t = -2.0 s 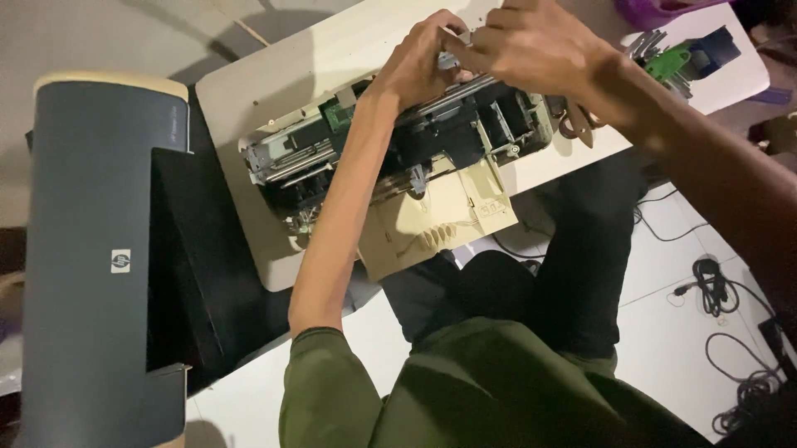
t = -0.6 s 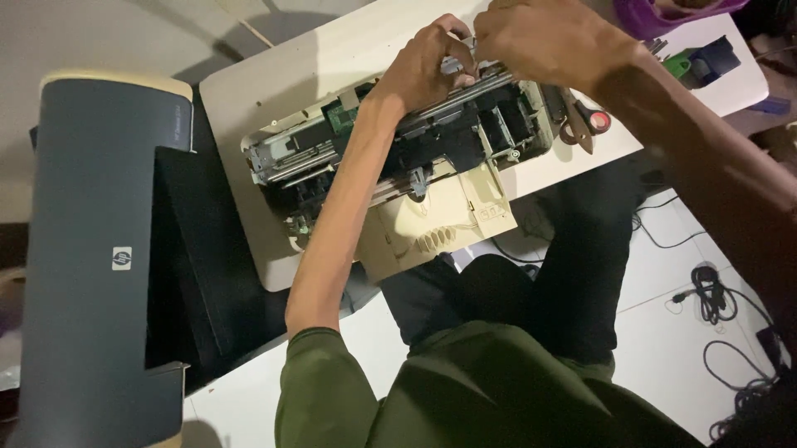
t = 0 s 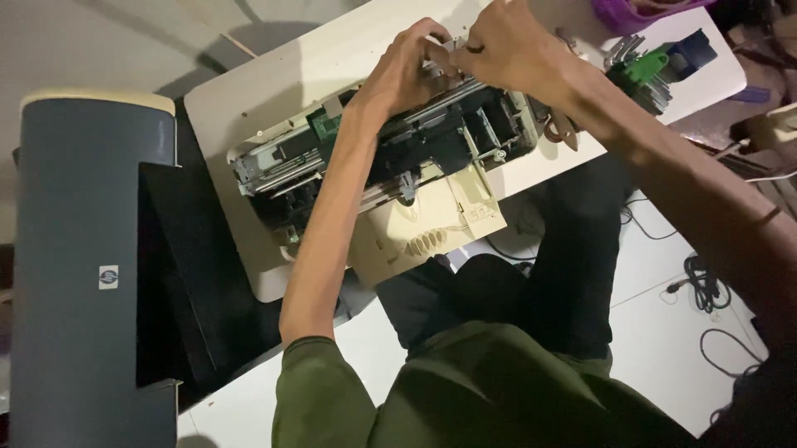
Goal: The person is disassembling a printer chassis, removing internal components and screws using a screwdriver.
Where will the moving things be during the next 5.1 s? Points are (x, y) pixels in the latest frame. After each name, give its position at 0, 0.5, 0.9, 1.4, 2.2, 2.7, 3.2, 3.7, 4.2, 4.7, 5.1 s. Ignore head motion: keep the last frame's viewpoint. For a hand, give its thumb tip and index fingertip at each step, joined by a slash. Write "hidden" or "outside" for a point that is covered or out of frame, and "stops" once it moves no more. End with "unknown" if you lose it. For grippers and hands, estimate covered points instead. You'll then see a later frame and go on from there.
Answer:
thin metal hex key: (461, 46) (436, 45) (453, 51) (441, 44) (458, 54) (457, 52) (436, 47) (438, 45) (451, 68) (456, 63) (462, 53)
left hand: (457, 74)/(456, 52) (452, 80)/(448, 48) (454, 80)/(450, 49) (457, 86)/(461, 78) (455, 78)/(453, 47) (453, 60)/(454, 46) (454, 79)/(451, 48) (458, 80)/(451, 51) (449, 85)/(447, 53) (454, 82)/(451, 63) (456, 81)/(449, 47)
right hand: (456, 51)/(500, 65) (476, 75)/(445, 61) (433, 58)/(481, 84) (471, 70)/(462, 48) (434, 54)/(495, 81) (456, 52)/(486, 75) (447, 69)/(450, 71) (472, 65)/(451, 58) (458, 79)/(459, 59) (483, 66)/(481, 73) (442, 60)/(488, 65)

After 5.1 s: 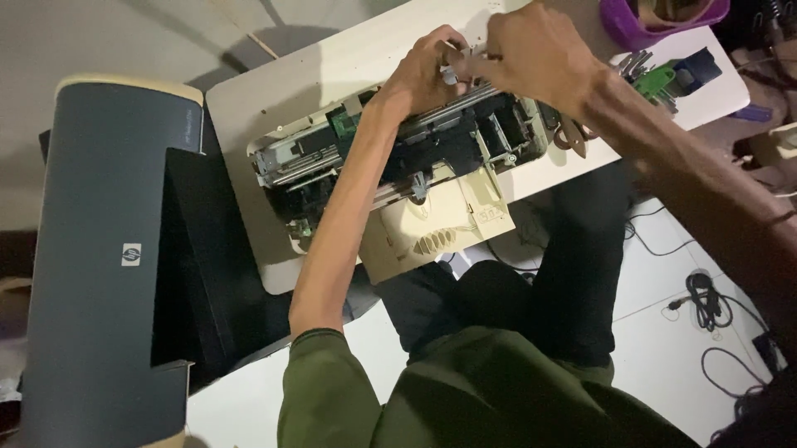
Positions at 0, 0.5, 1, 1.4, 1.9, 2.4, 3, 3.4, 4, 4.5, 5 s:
thin metal hex key: (479, 56) (454, 45) (473, 57) (454, 48) (475, 49) (458, 47) (472, 51) (484, 59) (570, 68) (593, 104) (593, 114)
left hand: (471, 85)/(466, 51) (472, 83)/(469, 51) (467, 84)/(467, 52) (472, 87)/(465, 53) (470, 87)/(469, 56) (464, 81)/(468, 56) (468, 82)/(467, 52) (464, 86)/(470, 45) (477, 84)/(477, 84) (479, 83)/(480, 85) (473, 84)/(482, 90)
right hand: (460, 62)/(504, 68) (474, 63)/(464, 59) (453, 59)/(503, 79) (508, 72)/(457, 57) (459, 57)/(502, 84) (461, 72)/(468, 62) (483, 68)/(465, 68) (480, 61)/(477, 55) (578, 69)/(586, 67) (607, 102)/(616, 104) (589, 119)/(600, 114)

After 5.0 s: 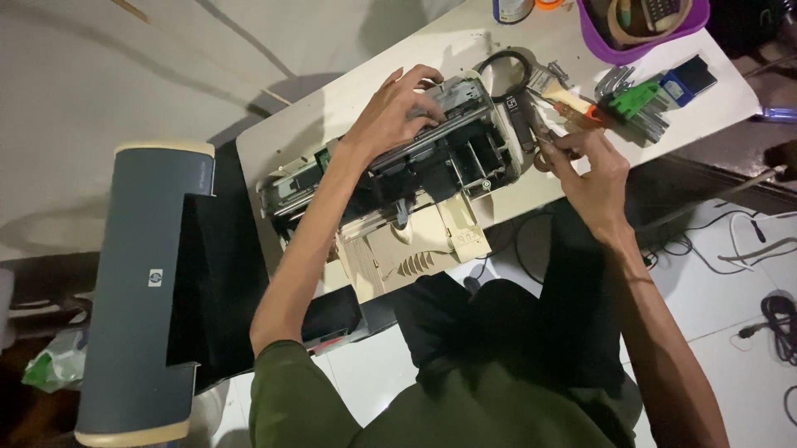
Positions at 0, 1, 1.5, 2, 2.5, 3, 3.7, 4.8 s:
left hand: (434, 121)/(442, 126) (433, 114)/(438, 113) (435, 117)/(429, 126) (435, 117)/(439, 122) (433, 117)/(463, 99) (430, 115)/(451, 107) (425, 108)/(455, 105) (426, 125)/(448, 116)
right hand: (548, 146)/(558, 141) (546, 145)/(557, 147) (531, 150)/(538, 115) (529, 150)/(537, 114) (530, 148)/(537, 115) (539, 147)/(546, 124) (543, 147)/(555, 147) (547, 146)/(556, 147)

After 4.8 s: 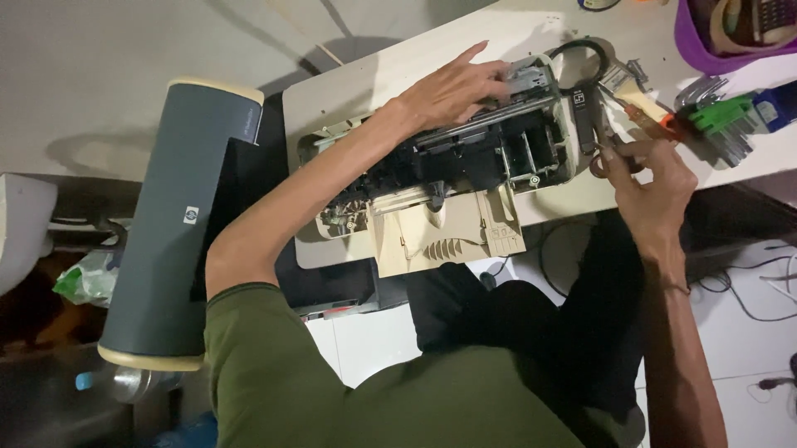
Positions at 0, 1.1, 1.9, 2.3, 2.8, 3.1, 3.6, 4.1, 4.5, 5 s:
thin metal hex key: (608, 148) hidden hidden hidden hidden hidden (551, 197) (520, 225) hidden hidden
left hand: (483, 107)/(509, 100) (479, 102)/(515, 97) (570, 56)/(554, 51) (630, 58)/(642, 72) (643, 72)/(644, 72) (478, 80)/(474, 43) (294, 132)/(300, 126) (382, 237)/(362, 246) (384, 248)/(398, 262) (379, 274)/(397, 273)
right hand: (611, 148)/(622, 151) (516, 148)/(522, 116) (515, 150)/(521, 122) (536, 161)/(529, 147) (527, 162)/(524, 135) (524, 172)/(536, 170) (542, 197)/(552, 202) (522, 222)/(533, 226) (528, 225)/(534, 226) (509, 234)/(525, 254)

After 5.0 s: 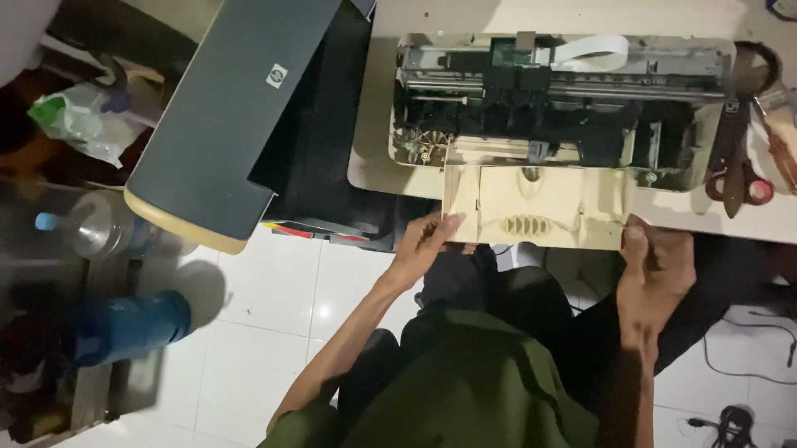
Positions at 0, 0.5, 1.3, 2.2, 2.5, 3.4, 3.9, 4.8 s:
beige plastic paper tray: (536, 207) (494, 228) (327, 56) outside outside outside (369, 55) (362, 95)
thin metal hex key: hidden hidden (527, 251) (523, 270) (520, 272) (517, 276) (508, 278) (504, 282)
left hand: (458, 220)/(468, 224) (406, 258)/(413, 237) (262, 175)/(271, 177) outside (403, 26)/(400, 11) (371, 80)/(346, 58) (372, 138)/(354, 125) (375, 149)/(359, 148)
right hand: (641, 227)/(640, 253) (612, 249)/(612, 257) (545, 250)/(542, 252) (531, 272)/(534, 277) (531, 277)/(530, 277) (525, 279)/(521, 280) (517, 278)/(512, 284) (511, 281)/(509, 287)

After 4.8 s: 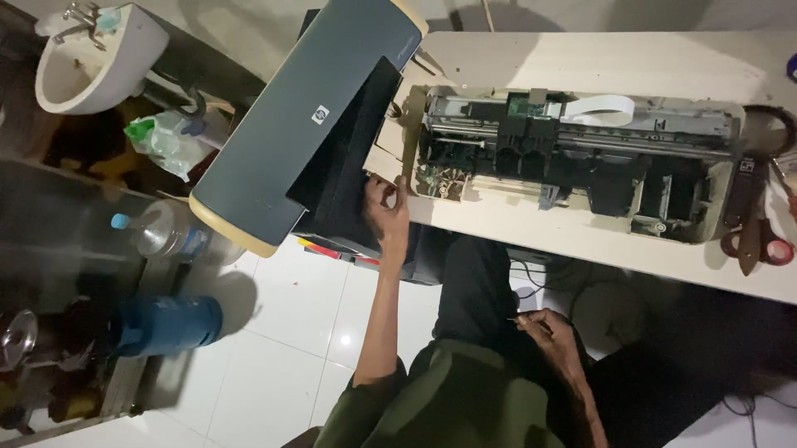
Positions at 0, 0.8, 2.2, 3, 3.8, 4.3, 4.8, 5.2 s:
open printer chassis: (573, 159) (573, 159) (573, 159) (573, 159) (556, 158) (537, 146) (535, 156) (545, 184)
beige plastic paper tray: (396, 134) (384, 200) hidden hidden hidden hidden hidden hidden
thin metal hex key: (518, 320) (512, 324) hidden (618, 276) (643, 248) (646, 188) hidden hidden
left hand: (402, 181)/(389, 180) (375, 269)/(355, 264) (328, 248)/(326, 250) (446, 204)/(441, 192) (437, 132)/(438, 113) (403, 162)/(399, 146) (410, 202)/(413, 183) (435, 242)/(431, 217)
right hand: (525, 320)/(523, 326) (519, 325)/(520, 333) (522, 337)/(527, 334) (628, 280)/(627, 292) (659, 250)/(663, 266) (659, 185)/(663, 200) (647, 150)/(659, 169) (658, 139)/(670, 152)

